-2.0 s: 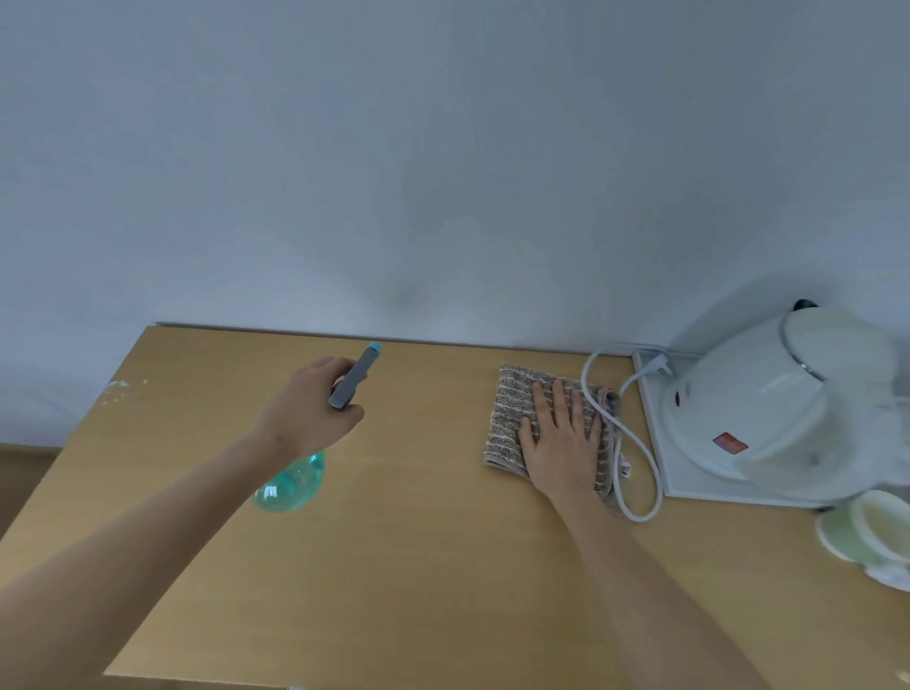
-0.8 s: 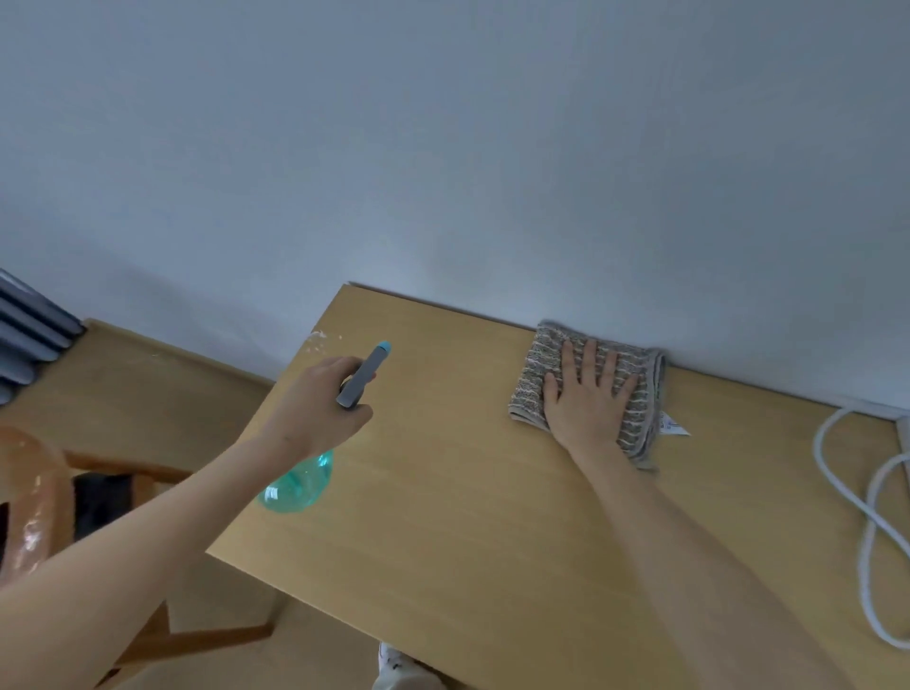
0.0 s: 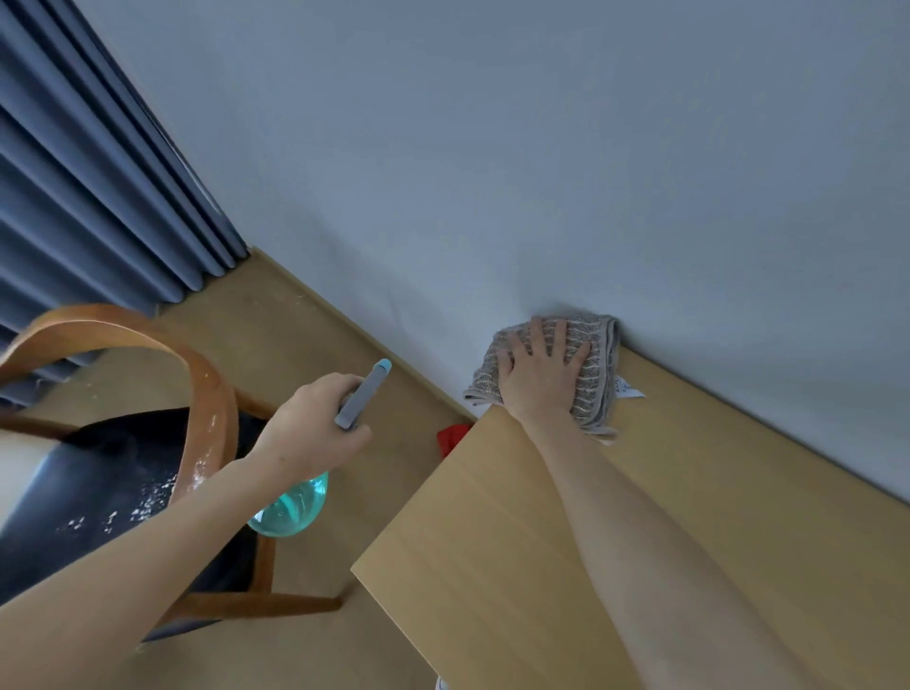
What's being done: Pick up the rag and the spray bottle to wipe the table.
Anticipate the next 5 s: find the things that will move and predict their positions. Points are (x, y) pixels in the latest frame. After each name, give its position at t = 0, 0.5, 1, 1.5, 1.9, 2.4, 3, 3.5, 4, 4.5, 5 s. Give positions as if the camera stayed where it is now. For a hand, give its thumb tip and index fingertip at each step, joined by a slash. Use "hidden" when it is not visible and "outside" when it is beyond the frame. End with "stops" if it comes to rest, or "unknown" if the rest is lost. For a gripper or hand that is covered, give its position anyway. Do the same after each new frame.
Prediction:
teal spray bottle with grey nozzle: (300, 491) (346, 508) (483, 614) outside outside outside outside outside outside outside outside
brown-grey striped rag: (549, 370) (612, 412) (858, 617) outside outside outside hidden hidden hidden hidden hidden
left hand: (359, 422)/(370, 400) (410, 431)/(424, 402) (559, 533)/(575, 505) (691, 657)/(703, 613) (668, 665)/(681, 624) outside outside outside outside outside outside
right hand: (505, 347)/(514, 323) (581, 400)/(587, 360) (821, 588)/(827, 521) outside/(890, 647) outside/(895, 631) outside unknown

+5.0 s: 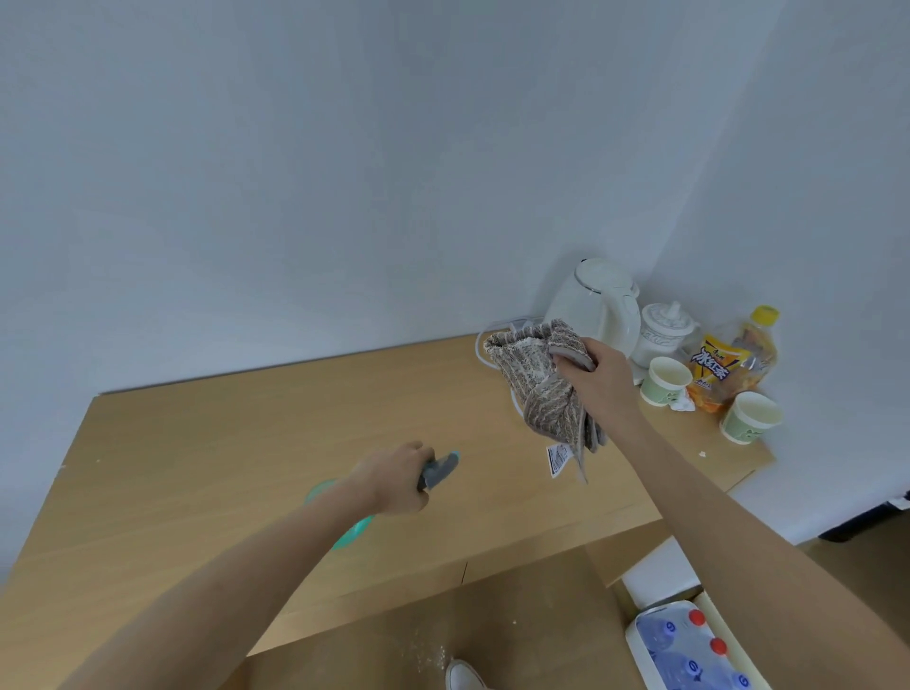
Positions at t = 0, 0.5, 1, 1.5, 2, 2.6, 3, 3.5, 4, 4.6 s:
teal spray bottle with grey nozzle: (353, 528) (302, 515) (292, 596) (225, 609) (187, 564) outside outside (13, 640) outside outside
brown-grey striped rag: (545, 380) (515, 371) (508, 384) (472, 407) (429, 405) (392, 420) (365, 422) (341, 413) (271, 434) (253, 442)
left hand: (418, 486)/(426, 467) (350, 445)/(343, 438) (366, 539)/(367, 521) (297, 535)/(296, 522) (241, 473)/(231, 471) (241, 636)/(240, 626) (177, 597)/(174, 584) (89, 528)/(75, 530) (79, 661)/(70, 655) (28, 596)/(10, 604)
right hand: (556, 358)/(557, 360) (526, 346)/(528, 353) (517, 355)/(518, 360) (482, 375)/(480, 375) (438, 378)/(435, 378) (407, 386)/(412, 397) (374, 389)/(370, 392) (346, 380)/(340, 386) (266, 398)/(271, 404) (251, 405)/(254, 415)

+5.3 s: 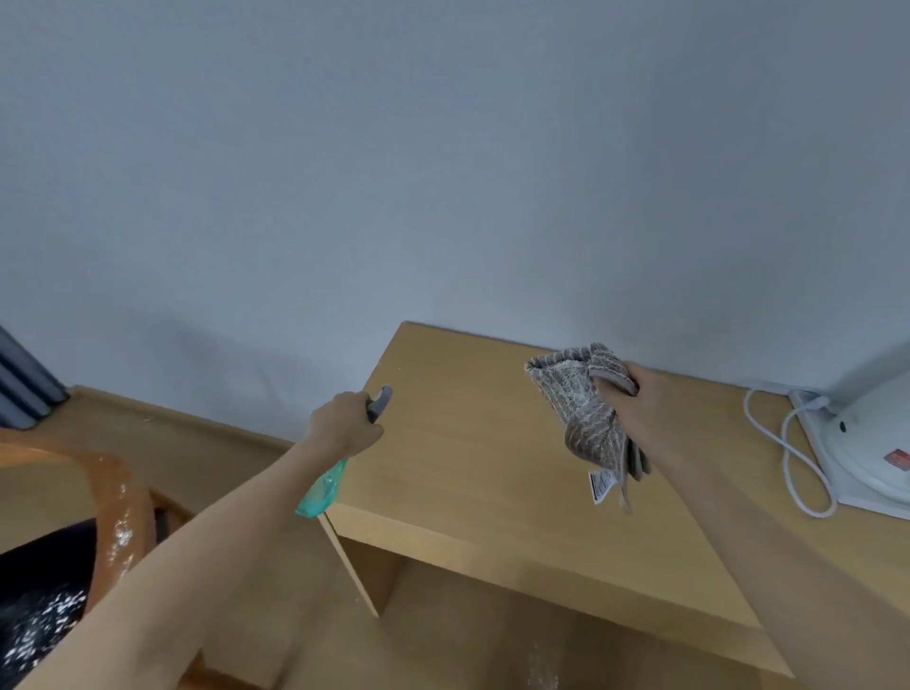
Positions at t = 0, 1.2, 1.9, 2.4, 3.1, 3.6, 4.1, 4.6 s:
teal spray bottle with grey nozzle: (324, 487) (497, 474) (618, 509) (628, 513) (545, 507) (431, 538) (264, 501) (170, 505)
brown-grey striped rag: (587, 405) (808, 480) outside (892, 604) (794, 565) (644, 519) (507, 488) (351, 458)
left hand: (369, 425)/(362, 423) (546, 429)/(549, 423) (674, 479)/(676, 472) (684, 483)/(694, 476) (583, 460)/(586, 449) (461, 471)/(457, 460) (304, 437)/(299, 436) (217, 443)/(219, 433)
right hand: (598, 378)/(595, 384) (830, 455)/(829, 458) (862, 588)/(864, 554) (874, 594)/(826, 552) (755, 538)/(757, 499) (612, 500)/(624, 468) (478, 467)/(505, 438) (321, 440)/(354, 413)

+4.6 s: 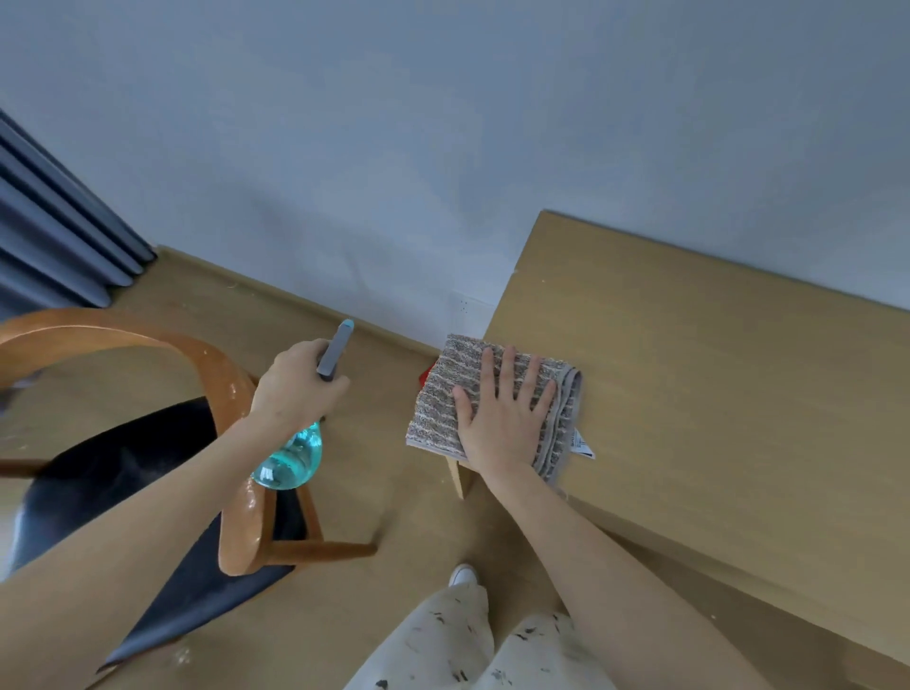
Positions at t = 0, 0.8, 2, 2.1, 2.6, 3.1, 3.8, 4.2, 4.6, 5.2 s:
teal spray bottle with grey nozzle: (296, 450) (467, 418) (868, 480) (856, 475) (864, 477) (857, 475) (845, 441) (798, 436) (666, 443) (503, 449)
brown-grey striped rag: (495, 407) (674, 462) outside outside outside outside outside outside outside (760, 459)
left hand: (338, 377)/(338, 363) (518, 350)/(523, 334) outside outside outside outside outside (860, 371)/(849, 355) (710, 366)/(708, 352) (538, 367)/(548, 365)
right hand: (462, 384)/(494, 346) (653, 435)/(673, 402) outside outside outside outside outside outside (900, 436)/outside (723, 435)/(749, 392)

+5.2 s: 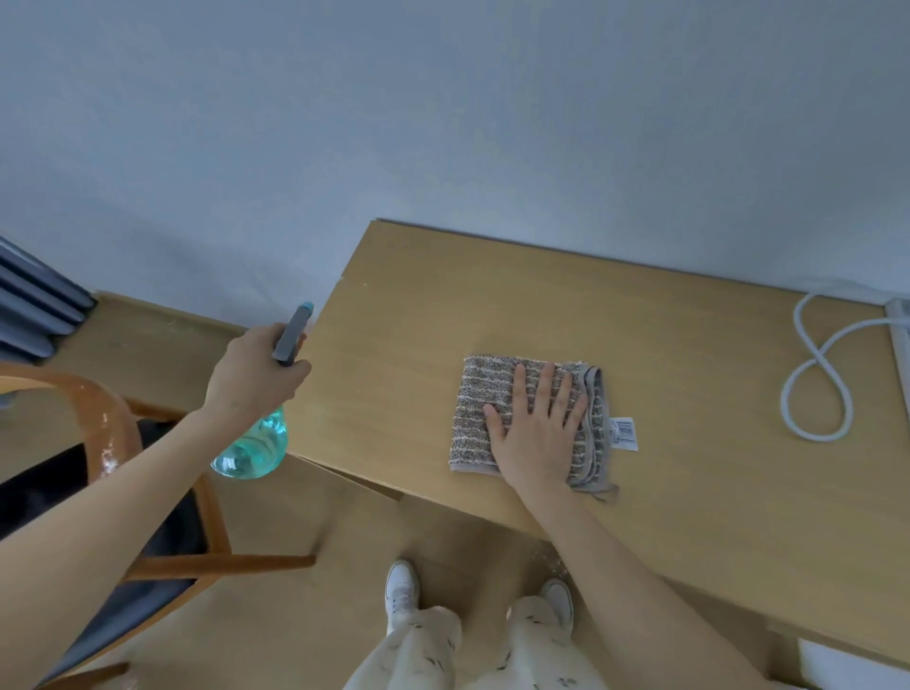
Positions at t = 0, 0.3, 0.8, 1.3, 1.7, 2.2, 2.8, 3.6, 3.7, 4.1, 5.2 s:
teal spray bottle with grey nozzle: (257, 437) (156, 456) (97, 468) (204, 429) (330, 398) (441, 397) (568, 420) (294, 460) (265, 464) (155, 464) (247, 400)
brown-grey striped rag: (530, 420) (409, 409) (310, 405) (407, 449) (519, 485) (657, 532) outside (599, 500) (559, 495) (413, 450) (465, 453)
left hand: (298, 361)/(302, 358) (192, 378)/(191, 370) (148, 391)/(146, 380) (250, 363)/(261, 347) (392, 342)/(404, 321) (510, 353)/(522, 335) (653, 383)/(655, 360) (346, 383)/(355, 361) (316, 387)/(324, 365) (203, 382)/(195, 384) (303, 338)/(313, 320)
right hand: (491, 402)/(527, 362) (367, 397)/(406, 356) (256, 409)/(297, 362) (368, 489)/(393, 421) (474, 519)/(507, 450) (603, 562)/(636, 485) (885, 611)/(904, 539) (542, 490)/(587, 449) (498, 501)/(544, 449) (357, 488)/(399, 423) (424, 454)/(456, 406)

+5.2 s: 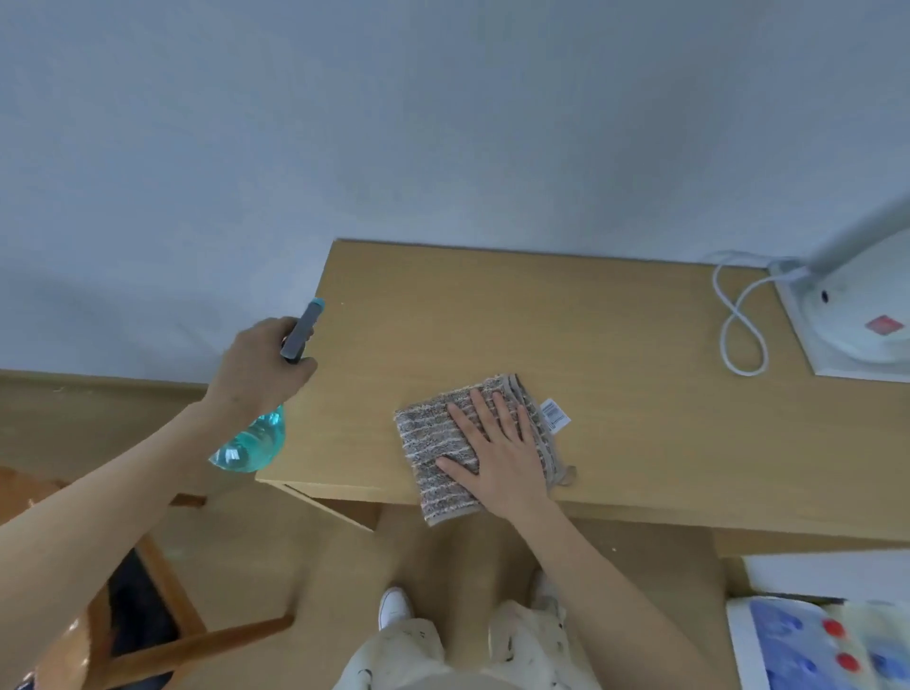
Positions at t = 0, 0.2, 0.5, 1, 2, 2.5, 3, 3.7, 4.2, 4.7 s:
teal spray bottle with grey nozzle: (256, 434) (329, 410) (396, 390) (486, 358) (373, 389) (175, 420) (120, 425) (146, 381) (290, 342) (488, 323)
brown-grey striped rag: (476, 445) (585, 443) (685, 431) (721, 394) (575, 331) (416, 325) (327, 317) (339, 280) (536, 292) (685, 311)
left hand: (306, 360)/(312, 341) (380, 344)/(387, 325) (441, 329)/(452, 310) (533, 303)/(537, 286) (401, 322)/(405, 306) (210, 349)/(211, 342) (162, 355)/(160, 346) (191, 315)/(199, 298) (334, 293)/(344, 281) (534, 281)/(538, 269)
right hand: (440, 454)/(456, 405) (548, 439)/(569, 400) (651, 421)/(673, 383) (692, 379)/(709, 349) (541, 317)/(573, 290) (378, 317)/(412, 285) (285, 312)/(311, 275) (303, 276)/(313, 253) (518, 280)/(534, 256) (666, 297)/(685, 275)

